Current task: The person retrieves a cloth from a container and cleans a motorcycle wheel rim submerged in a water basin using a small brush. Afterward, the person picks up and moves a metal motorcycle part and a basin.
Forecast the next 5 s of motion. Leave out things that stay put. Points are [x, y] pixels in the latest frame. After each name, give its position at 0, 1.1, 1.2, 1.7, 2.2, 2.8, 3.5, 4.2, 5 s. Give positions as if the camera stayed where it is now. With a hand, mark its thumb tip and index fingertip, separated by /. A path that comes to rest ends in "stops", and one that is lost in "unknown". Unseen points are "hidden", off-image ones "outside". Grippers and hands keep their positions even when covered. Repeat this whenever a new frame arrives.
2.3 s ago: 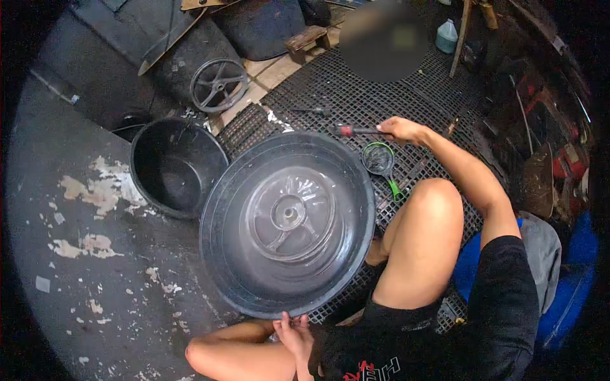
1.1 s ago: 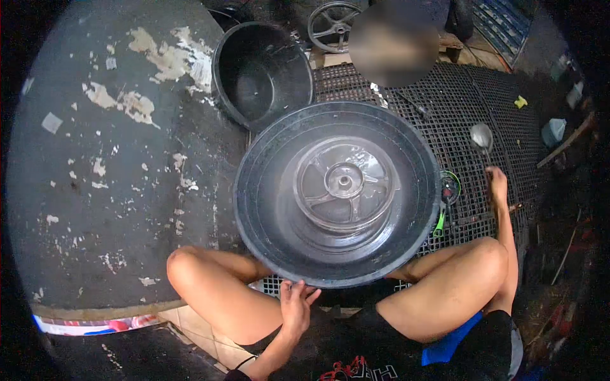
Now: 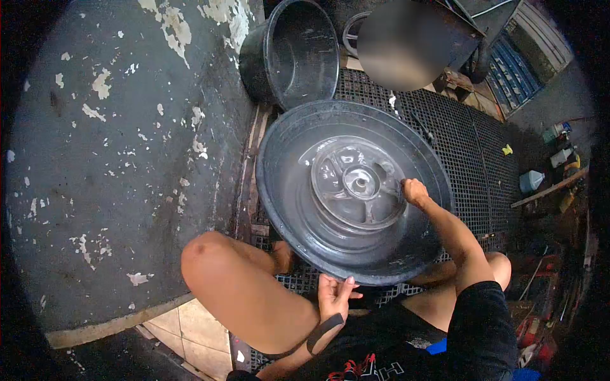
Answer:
metal ladle: [389, 189] [338, 147] [326, 156] [352, 157] [356, 154] [326, 170] [350, 160] [353, 158] [365, 187]
left hand: [351, 278]/[340, 275] [342, 277]/[333, 274] stops
right hand: [405, 185]/[405, 187] [363, 157]/[366, 159] [360, 165]/[362, 165] [378, 162]/[382, 162] [382, 156]/[383, 155] [363, 172]/[361, 168] [383, 167]/[384, 165] [383, 156]/[382, 153] [403, 189]/[405, 185]

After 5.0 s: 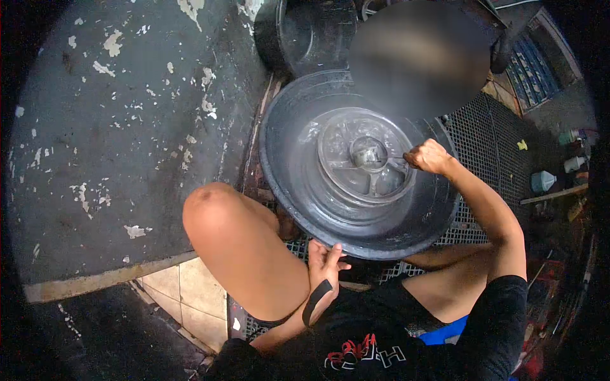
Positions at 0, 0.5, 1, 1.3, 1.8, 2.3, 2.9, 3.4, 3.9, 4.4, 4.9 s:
metal ladle: [374, 155] [403, 149] [395, 148] [404, 146] [396, 160] [402, 146] [400, 146] [385, 157] [403, 146] [401, 145] [404, 160]
right hand: [413, 161]/[415, 158] [420, 157]/[425, 157] [415, 162]/[417, 163] [427, 162]/[428, 163] [426, 182]/[430, 180] [423, 166]/[424, 166] [423, 165]/[425, 166] [416, 181]/[416, 179] [419, 167]/[419, 166] [415, 157]/[414, 164] [434, 176]/[434, 174]

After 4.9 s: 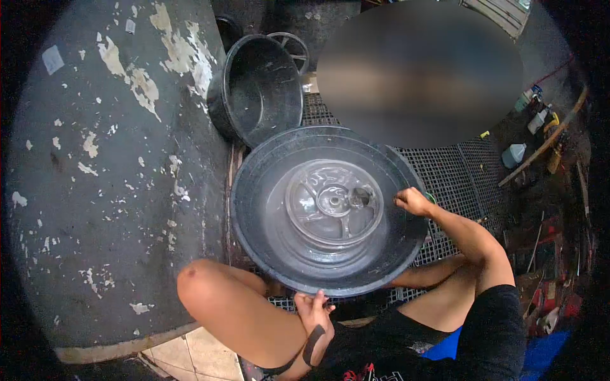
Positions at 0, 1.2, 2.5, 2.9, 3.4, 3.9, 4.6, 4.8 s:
metal ladle: [365, 197] [363, 187] [311, 202] [322, 227] [374, 219] [362, 190] [365, 198] [364, 210]
right hand: [397, 203]/[398, 200] [387, 192]/[390, 193] [344, 207]/[348, 206] [362, 228]/[363, 225] [409, 222]/[411, 221] [381, 189]/[384, 191] [395, 204]/[394, 201] [396, 216]/[396, 215]

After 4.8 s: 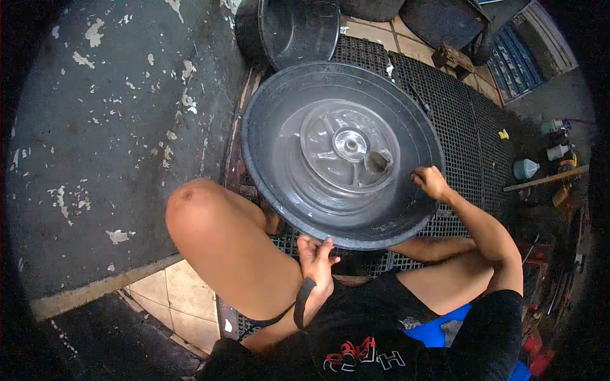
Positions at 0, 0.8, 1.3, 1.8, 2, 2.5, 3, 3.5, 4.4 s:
small brush with red head and black handle: hidden hidden [436, 192] [436, 192] [436, 192] [436, 192] [446, 190] [433, 136] [391, 160]
metal ladle: [384, 162] [359, 127] [424, 106] [472, 168] [457, 190] [460, 188] [460, 188] [460, 188] hidden
right hand: [416, 178]/[416, 177] [396, 154]/[394, 151] [452, 134]/[446, 137] [473, 186]/[468, 187] [454, 203]/[451, 202] [434, 204]/[441, 208] [447, 197]/[450, 201] [450, 141]/[451, 139] [397, 157]/[399, 152]

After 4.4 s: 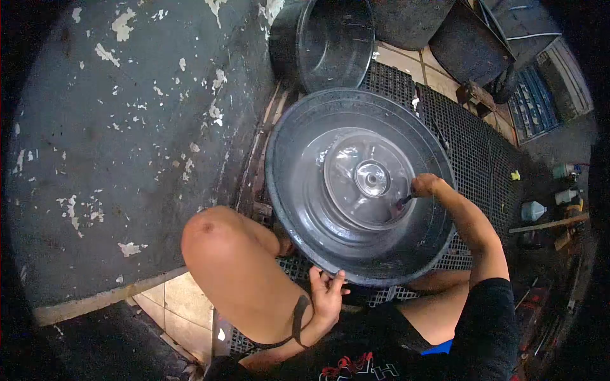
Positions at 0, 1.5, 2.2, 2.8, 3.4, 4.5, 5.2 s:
small brush with red head and black handle: [408, 198] [409, 196] [365, 184] [410, 201] [386, 211] [405, 181] [392, 208]
right hand: [414, 196]/[417, 192] [414, 191]/[418, 190] [378, 185]/[379, 183] [417, 199]/[424, 198] [394, 209]/[393, 208] [412, 180]/[416, 184] [395, 208]/[397, 204]

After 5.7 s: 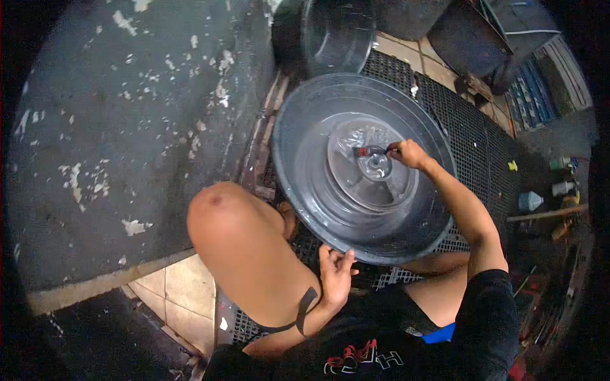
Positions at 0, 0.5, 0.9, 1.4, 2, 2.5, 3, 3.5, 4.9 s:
small brush with red head and black handle: [376, 150] [411, 160] [408, 167] [386, 189] [411, 170] [415, 177] [427, 178] [494, 195] [452, 193]
left hand: [352, 252]/[339, 245] [351, 250]/[340, 244] [351, 250]/[339, 245] [351, 251]/[340, 246] [353, 252]/[340, 246] [354, 252]/[338, 246] [356, 254]/[340, 249] [349, 249]/[337, 252] [276, 213]/[277, 220]
right hand: [390, 154]/[389, 149] [421, 159]/[423, 162] [416, 163]/[420, 163] [398, 182]/[401, 178] [425, 172]/[416, 171] [420, 187]/[419, 184] [439, 188]/[434, 181] [496, 207]/[495, 200] [443, 268]/[439, 269]

